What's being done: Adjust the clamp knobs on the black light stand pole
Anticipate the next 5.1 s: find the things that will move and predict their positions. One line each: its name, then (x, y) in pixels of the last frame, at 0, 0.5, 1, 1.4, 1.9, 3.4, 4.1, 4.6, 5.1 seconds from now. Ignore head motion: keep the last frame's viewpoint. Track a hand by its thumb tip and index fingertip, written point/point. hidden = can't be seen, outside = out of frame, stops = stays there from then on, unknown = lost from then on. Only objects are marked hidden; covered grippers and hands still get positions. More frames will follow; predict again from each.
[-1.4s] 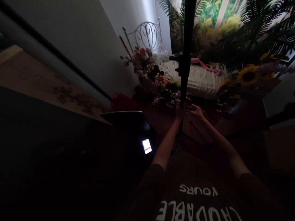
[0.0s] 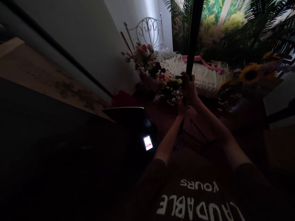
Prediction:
black light stand pole: (277, 117) (277, 117) (277, 117) (277, 117) (277, 117) (277, 117) (293, 103) stops
right hand: (181, 88)/(181, 74) (179, 96)/(179, 85) (188, 102)/(194, 94) (193, 104)/(195, 100) (190, 107)/(192, 104) (252, 138)/(247, 144) (252, 132)/(250, 137) (247, 138)/(249, 138) (274, 107)/outside

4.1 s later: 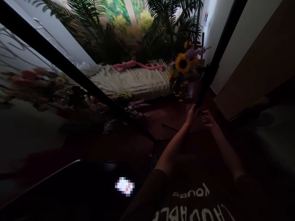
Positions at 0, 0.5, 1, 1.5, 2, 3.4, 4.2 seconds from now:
black light stand pole: (208, 78) (208, 78) (208, 80) (206, 82) (207, 84) (207, 86) (198, 99)
right hand: (202, 110)/(203, 114) (202, 116)/(203, 115) (198, 88)/(219, 59) (196, 89)/(200, 74) (194, 105)/(196, 92) (197, 117)/(201, 119) (179, 134)/(180, 132)

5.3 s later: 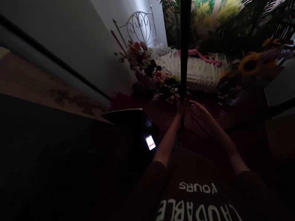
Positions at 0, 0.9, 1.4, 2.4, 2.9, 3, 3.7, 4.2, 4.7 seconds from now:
black light stand pole: (184, 72) (183, 69) (182, 63) (183, 65) (184, 68) (184, 67) (184, 68) (183, 71) (193, 69)
right hand: (189, 101)/(189, 103) (178, 97)/(181, 98) (174, 88)/(181, 92) (186, 95)/(188, 92) (191, 99)/(191, 101) (192, 99)/(192, 103) (190, 100)/(190, 107) (207, 101)/(204, 107) (235, 124)/(231, 130)

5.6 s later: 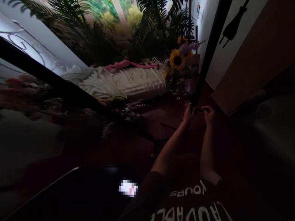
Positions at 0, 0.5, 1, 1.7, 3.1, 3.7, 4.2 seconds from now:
black light stand pole: (78, 98) (78, 98) (78, 98) (78, 98) (78, 98) (88, 107) (78, 107)
black light stand pole: (203, 76) (204, 73) (204, 73) (201, 79) (200, 89) stops
left hand: (195, 107)/(194, 104) (195, 108)/(194, 104) (195, 109)/(194, 104) (194, 108)/(194, 104) (147, 136)/(146, 135) (124, 119)/(126, 118) (128, 117)/(128, 116)
right hand: (204, 108)/(202, 109) (193, 103)/(195, 100) (199, 87)/(200, 82) (200, 110)/(200, 107) (199, 104)/(197, 100) (175, 107)/(173, 105) (139, 117)/(139, 122)

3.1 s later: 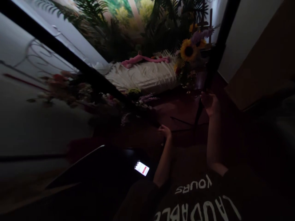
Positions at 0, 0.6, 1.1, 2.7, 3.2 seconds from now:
black light stand pole: (113, 90) (109, 91) (105, 89) (105, 91) (106, 92)
left hand: (157, 125)/(156, 125) (138, 108)/(139, 107) (141, 106)/(141, 105) stops
right hand: (209, 95)/(207, 90) (184, 98)/(182, 96) (150, 107)/(150, 111) (143, 105)/(142, 101) (94, 85)/(72, 71)

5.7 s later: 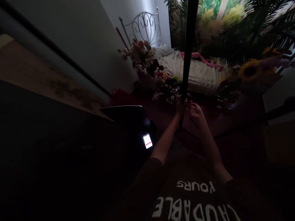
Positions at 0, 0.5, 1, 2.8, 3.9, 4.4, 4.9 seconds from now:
black light stand pole: (276, 113) (276, 113) (291, 102) (282, 102) (280, 105) stops
right hand: (191, 103)/(190, 103) (243, 109)/(240, 107) unknown

